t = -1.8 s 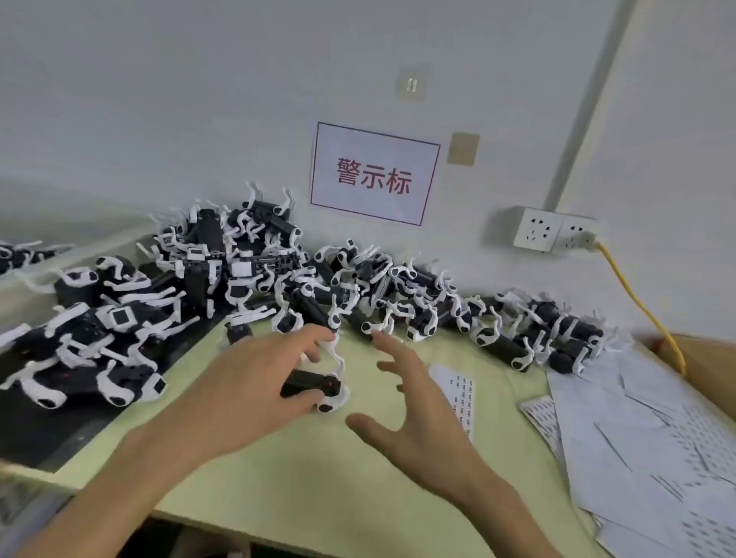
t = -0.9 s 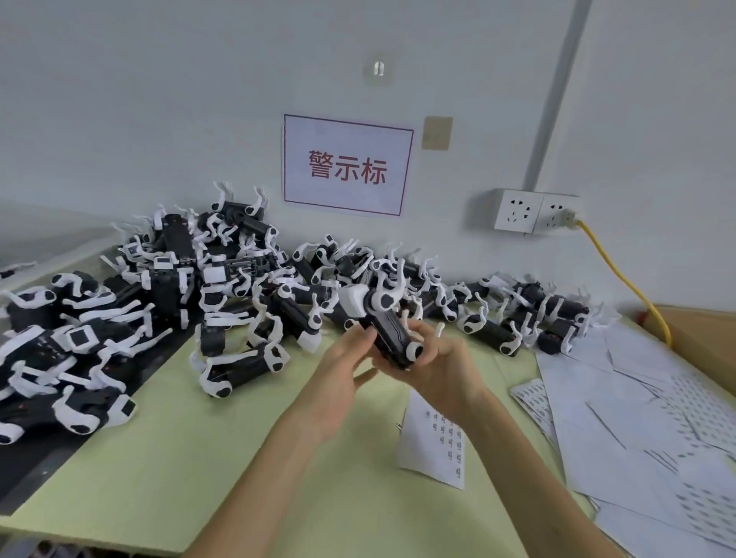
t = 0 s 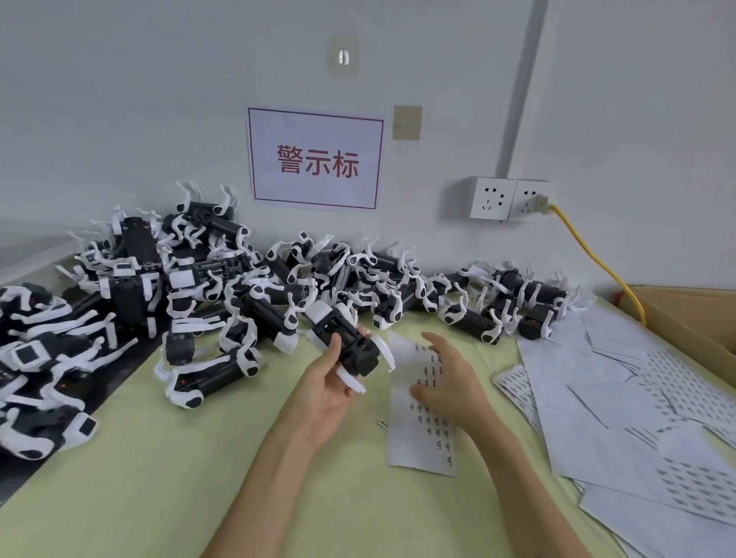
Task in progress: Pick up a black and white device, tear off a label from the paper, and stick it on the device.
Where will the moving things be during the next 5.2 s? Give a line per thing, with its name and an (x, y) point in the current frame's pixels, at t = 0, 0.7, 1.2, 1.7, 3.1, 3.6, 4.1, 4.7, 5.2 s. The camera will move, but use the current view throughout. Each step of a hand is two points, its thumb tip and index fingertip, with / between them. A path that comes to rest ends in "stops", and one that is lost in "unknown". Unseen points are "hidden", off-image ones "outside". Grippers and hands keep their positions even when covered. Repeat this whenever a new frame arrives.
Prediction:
black and white robot dog device: (346, 342) (349, 370) (349, 368) (353, 370) (360, 374) (355, 370) (359, 372) (331, 345) (379, 318)
white label sheet: (419, 408) (418, 418) (416, 421) (389, 437) stops
left hand: (342, 336)/(368, 333) (375, 351)/(392, 338) (373, 345)/(392, 340) (379, 354)/(391, 344) (385, 366)/(399, 352) (381, 354)/(393, 350) (385, 362)/(393, 360) (316, 330)/(364, 334) (385, 352)/(395, 332)
right hand: (413, 385)/(424, 332) (416, 341)/(406, 327) (397, 352)/(398, 338) (391, 363)/(396, 356) (405, 360)/(404, 332) (401, 350)/(396, 356) (405, 352)/(401, 355) (371, 375)/(399, 321) (408, 332)/(435, 311)

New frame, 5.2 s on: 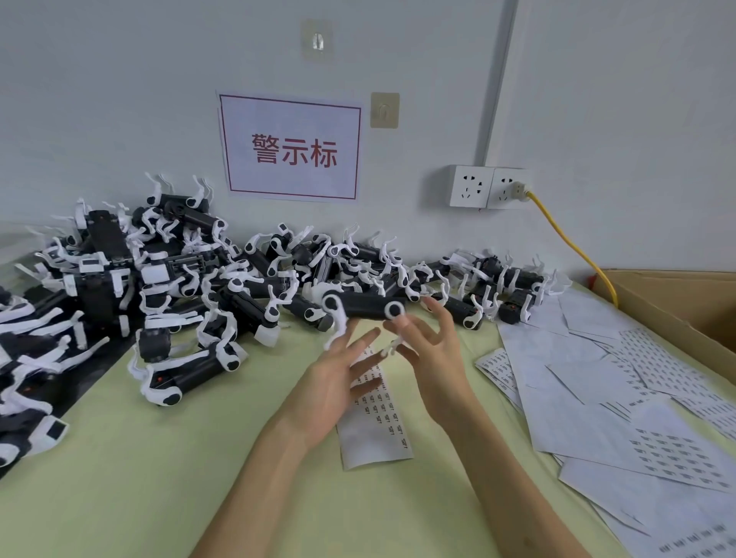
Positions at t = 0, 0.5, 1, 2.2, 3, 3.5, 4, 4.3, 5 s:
black and white robot dog device: (361, 306) (402, 331) (360, 346) (368, 352) (370, 353) (368, 354) stops
small label sticker: hidden hidden hidden (388, 330) (386, 334) (381, 335) (375, 335) stops
left hand: (368, 338)/(378, 319) (344, 330)/(375, 347) (357, 329)/(383, 345) (366, 339)/(380, 333) (372, 339)/(387, 332) (375, 336)/(391, 327) (385, 338)/(395, 334) (372, 332)/(390, 335) (368, 323)/(395, 329)
right hand: (390, 318)/(417, 297) (428, 303)/(412, 308) (410, 316)/(415, 309) (390, 333)/(386, 342) (386, 332)/(402, 351) (379, 331)/(367, 340) (372, 339)/(379, 343) (369, 345)/(368, 342) (368, 336)/(374, 349)

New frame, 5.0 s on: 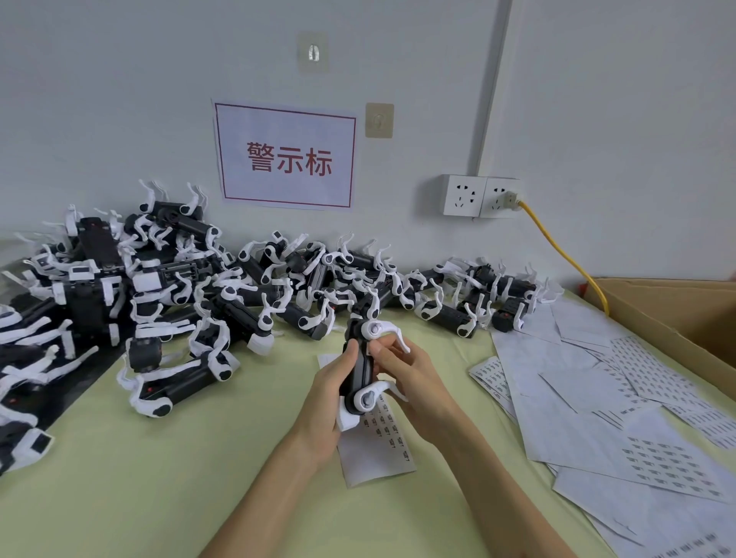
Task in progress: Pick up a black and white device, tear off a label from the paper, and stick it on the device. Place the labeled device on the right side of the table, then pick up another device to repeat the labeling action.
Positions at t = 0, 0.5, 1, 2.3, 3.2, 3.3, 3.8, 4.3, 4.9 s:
black and white robot dog device: (359, 368) (354, 370) (388, 376) (352, 300) hidden hidden hidden (339, 303) (339, 303)
black and white robot dog device: (300, 320) (300, 320) (300, 320) (300, 320) (331, 305) (343, 315) (338, 335) (358, 356) (376, 368)
small label sticker: (367, 347) (367, 348) (407, 380) hidden hidden hidden hidden hidden hidden
left hand: (362, 332)/(389, 338) (339, 337)/(377, 358) (325, 335)/(363, 352) (354, 365)/(372, 369) (332, 348)/(350, 344) (314, 332)/(337, 334) (309, 330)/(331, 331) (336, 345)/(346, 352) (353, 357)/(356, 377)
right hand: (362, 346)/(368, 358) (404, 327)/(401, 299) (420, 371)/(415, 363) (339, 326)/(342, 281) (370, 315)/(360, 322) (379, 323)/(361, 321) (374, 342)/(358, 315) (357, 343)/(352, 344) (374, 335)/(369, 354)

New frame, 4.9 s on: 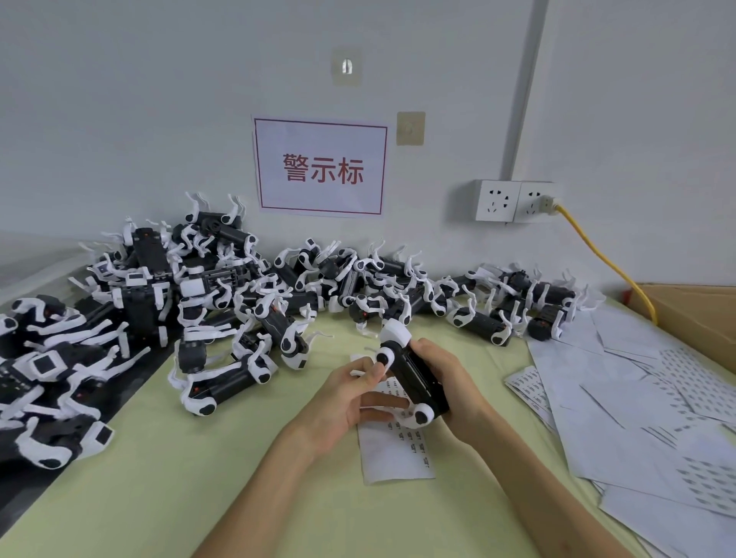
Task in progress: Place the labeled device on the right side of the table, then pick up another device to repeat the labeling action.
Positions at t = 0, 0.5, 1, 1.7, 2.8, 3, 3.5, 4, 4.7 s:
black and white robot dog device: (412, 375) (394, 356) (394, 361) (383, 339) (380, 373) (381, 357) (304, 351) (333, 357) (361, 382)
white label sheet: (392, 430) (392, 430) (392, 430) (392, 430) (392, 430) (392, 430) (394, 420) (412, 391) (415, 379)
left hand: (388, 363)/(390, 383) (367, 340)/(390, 344) (369, 342)/(392, 350) (347, 336)/(367, 343) (371, 344)/(415, 375) (377, 367)/(400, 365) (318, 333)/(335, 340) (356, 349)/(366, 350) (383, 377)/(401, 359)
right hand: (409, 342)/(403, 360) (404, 344)/(381, 349) (391, 357)/(382, 357) (390, 359)/(389, 334) (404, 344)/(388, 342) (428, 331)/(409, 331) (386, 399)/(388, 354) (415, 354)/(412, 336) (411, 348)/(408, 337)

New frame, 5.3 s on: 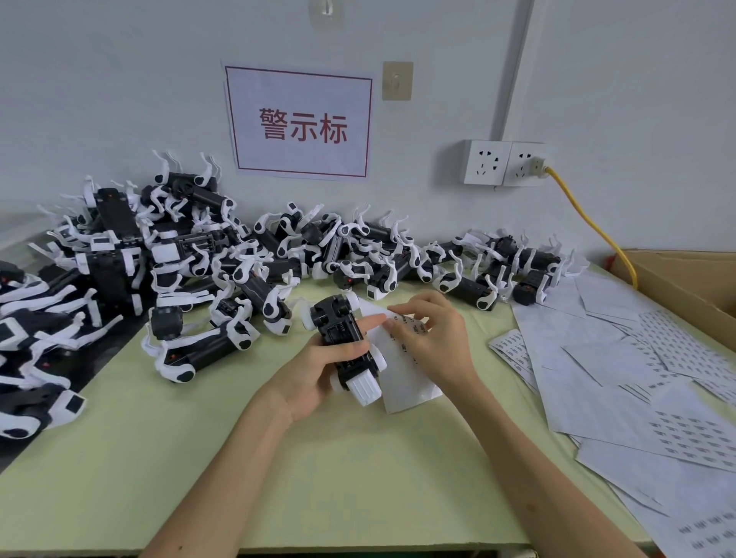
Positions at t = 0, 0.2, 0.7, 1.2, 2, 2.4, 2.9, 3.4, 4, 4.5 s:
black and white robot dog device: (346, 345) (349, 348) (352, 352) (353, 352) (326, 335) (330, 336) (329, 336) (331, 336) (338, 342) (337, 341)
white label sheet: (398, 359) (402, 363) (409, 367) (411, 368) (408, 390) stops
left hand: (371, 345)/(387, 318) (378, 352)/(393, 322) (380, 357)/(397, 327) (382, 360)/(397, 329) (347, 323)/(360, 329) (355, 327)/(364, 334) (351, 326)/(361, 333) (356, 327)/(364, 332) (365, 335)/(374, 337) (363, 332)/(373, 333)
right hand: (385, 321)/(388, 311) (394, 317)/(391, 317) (411, 312)/(406, 318) (405, 307)/(404, 319) (399, 327)/(391, 288) (390, 322)/(386, 294) (398, 334)/(381, 299) (390, 319)/(386, 324) (393, 319)/(388, 322) (392, 321)/(384, 315)

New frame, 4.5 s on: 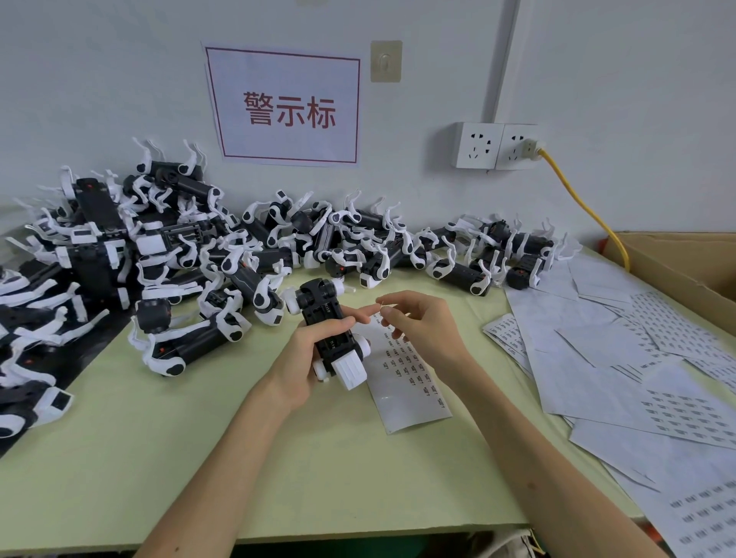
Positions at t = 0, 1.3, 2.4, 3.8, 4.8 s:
black and white robot dog device: (329, 329) (336, 325) (344, 329) (330, 324) (347, 340)
small label sticker: (381, 308) (374, 304) (359, 310) (336, 297) (360, 316)
left hand: (355, 319)/(366, 321) (318, 287)/(364, 307) (314, 289)/(366, 314) (306, 288)/(355, 310) (338, 292)/(384, 302)
right hand: (385, 308)/(376, 303) (375, 309)/(377, 313) (361, 309)/(362, 320) (359, 308)/(371, 313) (361, 321)/(372, 307)

